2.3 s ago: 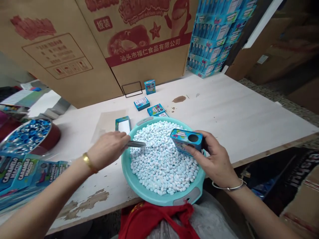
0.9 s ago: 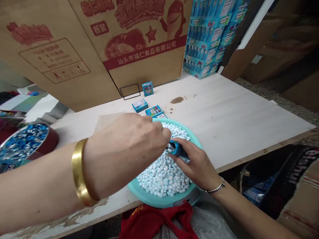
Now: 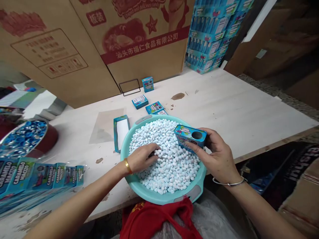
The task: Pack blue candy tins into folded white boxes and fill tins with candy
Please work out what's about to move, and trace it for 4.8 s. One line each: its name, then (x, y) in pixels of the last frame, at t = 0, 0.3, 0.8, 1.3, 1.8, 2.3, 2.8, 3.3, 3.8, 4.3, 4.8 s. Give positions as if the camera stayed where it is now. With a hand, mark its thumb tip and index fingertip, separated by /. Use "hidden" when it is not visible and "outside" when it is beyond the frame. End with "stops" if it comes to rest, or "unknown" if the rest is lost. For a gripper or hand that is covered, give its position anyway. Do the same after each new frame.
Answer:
narrow metal scoop: (157, 153) (152, 144) (157, 138) (161, 144) (145, 150) (152, 154) (149, 139) (165, 141) (137, 100) (135, 98) (155, 119)
blue candy tin: (190, 138) (185, 140) (179, 145) (177, 146) (187, 136) (188, 136) (172, 142) (174, 146) (200, 103) (191, 110) (194, 112)
blue candy tin: (140, 102) (140, 102) (140, 102) (140, 102) (140, 102) (140, 102) (140, 102) (140, 102) (140, 102) (138, 100) (168, 120)
left hand: (158, 157)/(161, 152) (145, 148)/(146, 142) (158, 140)/(149, 137) (161, 150)/(145, 156) (141, 153)/(143, 153) (151, 156)/(154, 150) (146, 143)/(149, 137) (155, 142)/(149, 144) (135, 106)/(134, 103) (138, 107)/(130, 93) (157, 137)/(155, 109)
right hand: (189, 144)/(195, 131) (184, 146)/(185, 132) (174, 149)/(170, 134) (171, 152)/(168, 138) (187, 143)/(191, 129) (187, 141)/(193, 128) (174, 148)/(171, 134) (168, 152)/(168, 138) (196, 105)/(205, 97) (188, 112)/(196, 106) (161, 132)/(181, 98)

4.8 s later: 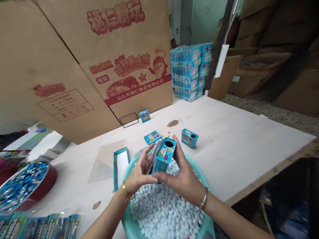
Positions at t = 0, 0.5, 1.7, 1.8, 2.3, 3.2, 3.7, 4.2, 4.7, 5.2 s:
narrow metal scoop: (153, 156) (141, 208) (150, 180) (150, 179) (147, 174) (151, 187) (157, 178) (152, 182) (141, 175) (162, 194)
blue candy tin: (164, 157) (204, 174) (176, 180) (176, 180) (178, 179) (182, 172) (178, 180) (175, 181) (174, 179) (181, 172)
left hand: (156, 177)/(153, 144) (134, 215)/(135, 218) (144, 185)/(148, 178) (144, 183)/(147, 177) (135, 181)/(136, 181) (145, 192)/(149, 184) (149, 180)/(148, 179) (150, 187)/(141, 189) (132, 185)/(136, 181) (159, 198)/(163, 195)
right hand: (158, 172)/(173, 136) (201, 167)/(197, 162) (180, 187)/(175, 175) (178, 187)/(173, 175) (180, 186)/(178, 173) (186, 180)/(188, 165) (179, 187)/(173, 174) (179, 189)/(174, 175) (177, 188)/(177, 172) (182, 178)/(189, 164)

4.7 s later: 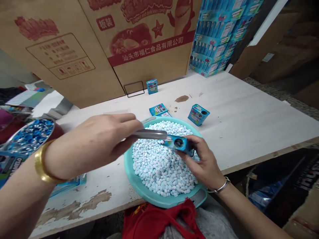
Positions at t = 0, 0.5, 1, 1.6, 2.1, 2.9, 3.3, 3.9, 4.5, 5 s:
narrow metal scoop: (148, 134) (160, 158) (151, 142) (168, 138) (157, 152) (159, 141) (164, 137) (157, 158) (158, 144) (158, 94)
blue candy tin: (178, 144) (186, 139) (182, 141) (180, 146) (191, 136) (181, 145) (184, 147) (185, 139) (177, 146) (206, 127)
left hand: (139, 141)/(141, 139) (157, 160)/(161, 158) (146, 148)/(149, 142) (156, 138)/(152, 140) (154, 155)/(156, 153) (153, 143)/(154, 141) (161, 143)/(152, 145) (157, 160)/(159, 159) (153, 147)/(149, 150) (152, 104)/(151, 102)
right hand: (180, 152)/(183, 138) (187, 144)/(196, 133) (186, 148)/(189, 136) (180, 152)/(181, 139) (192, 145)/(202, 133) (185, 153)/(184, 140) (182, 152)/(184, 141) (187, 148)/(194, 136) (180, 154)/(180, 141) (207, 137)/(217, 124)

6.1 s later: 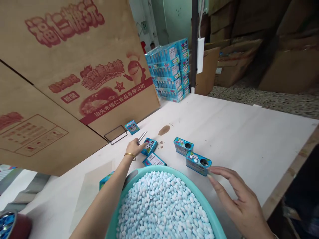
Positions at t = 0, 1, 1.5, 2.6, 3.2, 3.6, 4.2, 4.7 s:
narrow metal scoop: (142, 137) (154, 212) hidden outside outside outside (158, 237) outside
blue candy tin: (149, 147) (183, 218) (227, 221) (193, 227) (184, 237) (187, 223) (191, 209) (185, 229)
left hand: (147, 144)/(142, 143) outside/(162, 207) unknown
right hand: (213, 180)/(210, 172) outside/(177, 192) (229, 237)/(212, 204) outside/(190, 230) outside outside/(183, 227) (187, 236)/(190, 206) outside/(176, 236)

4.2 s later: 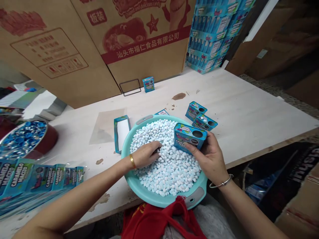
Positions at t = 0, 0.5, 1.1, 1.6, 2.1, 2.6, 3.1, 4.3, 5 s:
narrow metal scoop: (158, 151) (155, 143) (170, 143) (157, 152) (151, 145) (170, 141) (153, 153) (155, 132) (152, 140)
blue candy tin: (189, 138) (183, 144) (183, 148) (194, 140) (186, 142) (182, 146) (188, 140) (180, 145) (194, 139)
left hand: (159, 154)/(161, 151) (147, 149)/(152, 142) (161, 145)/(152, 147) (155, 156)/(157, 154) (146, 150)/(148, 145) (159, 143)/(153, 143) (150, 154)/(151, 153) (149, 139)/(143, 141) (145, 146)/(144, 146)
right hand: (187, 144)/(194, 132) (186, 152)/(183, 139) (183, 154)/(180, 140) (192, 148)/(200, 134) (189, 149)/(190, 136) (180, 152)/(179, 139) (188, 148)/(193, 135) (183, 152)/(184, 140) (194, 148)/(204, 133)

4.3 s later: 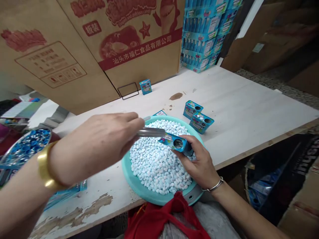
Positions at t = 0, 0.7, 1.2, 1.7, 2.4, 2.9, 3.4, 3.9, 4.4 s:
narrow metal scoop: (150, 133) (151, 141) (161, 155) (154, 142) (150, 100) (160, 108) (156, 93) hidden hidden
blue candy tin: (177, 144) (190, 138) (191, 137) (178, 145) (198, 133) (210, 128) (218, 126) stops
blue candy tin: (160, 114) (160, 114) (160, 114) (160, 114) (160, 114) (162, 114) (160, 104) (194, 159) (193, 143)
left hand: (143, 140)/(139, 142) (144, 147)/(143, 148) (158, 160)/(160, 154) (148, 150)/(147, 146) (149, 111)/(143, 110) (158, 118)/(158, 109) (159, 101)/(152, 101) unknown
right hand: (179, 151)/(179, 138) (190, 146)/(198, 131) (190, 145)/(198, 131) (179, 151)/(178, 139) (196, 141)/(208, 127) unknown

